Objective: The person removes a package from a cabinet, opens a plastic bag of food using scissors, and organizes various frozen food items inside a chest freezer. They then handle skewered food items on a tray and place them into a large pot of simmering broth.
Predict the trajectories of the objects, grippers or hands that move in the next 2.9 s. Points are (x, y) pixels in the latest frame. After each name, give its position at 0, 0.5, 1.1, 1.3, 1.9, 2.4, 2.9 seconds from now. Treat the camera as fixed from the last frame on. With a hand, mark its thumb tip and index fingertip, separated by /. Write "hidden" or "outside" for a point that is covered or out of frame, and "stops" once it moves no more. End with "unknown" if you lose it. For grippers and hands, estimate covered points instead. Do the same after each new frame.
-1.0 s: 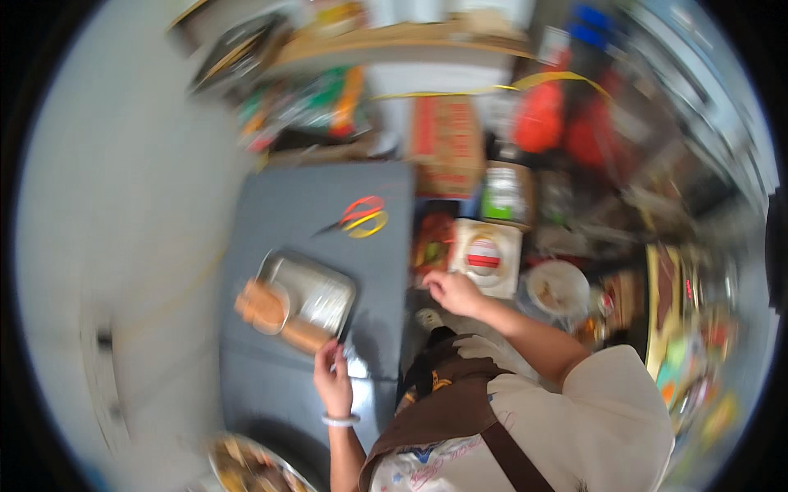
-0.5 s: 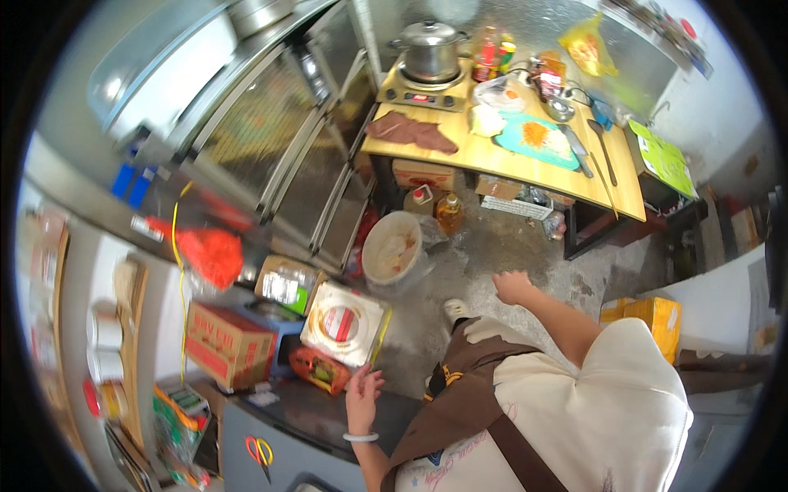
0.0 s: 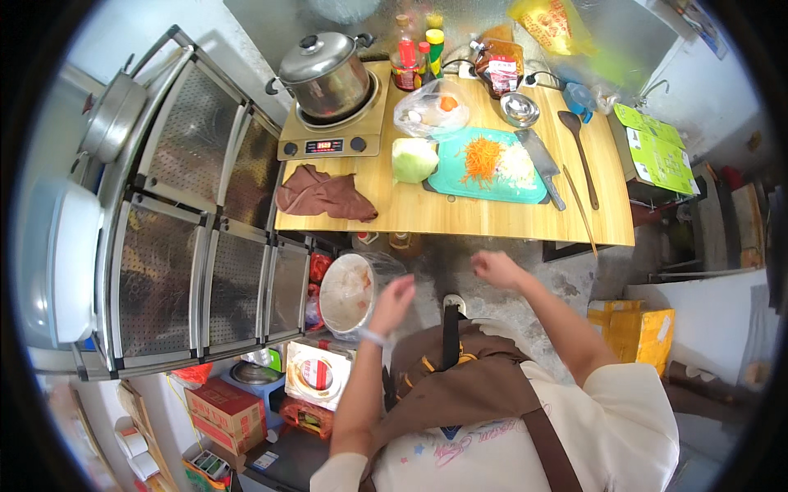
pale green cabbage: (414, 159) (414, 158) (433, 117) (427, 122) (430, 146) (430, 146) hidden
clear plastic bag with carrot and eggs: (432, 109) (432, 109) (432, 111) (431, 111) (427, 117) (434, 131) (434, 131)
steel pot lid with black knob: (316, 57) (316, 57) (316, 57) (316, 57) (316, 57) (318, 57) (325, 143)
left hand: (412, 290)/(408, 279) (394, 160)/(398, 163) (409, 123)/(397, 127) (408, 106)/(403, 106) (399, 97)/(395, 96) (421, 189)/(411, 169) (411, 355)/(393, 352)
right hand: (475, 270)/(473, 260) (414, 172)/(426, 160) (441, 103)/(445, 111) (432, 107)/(438, 116) (459, 93)/(463, 94) (313, 52)/(307, 40) (341, 139)/(327, 121)

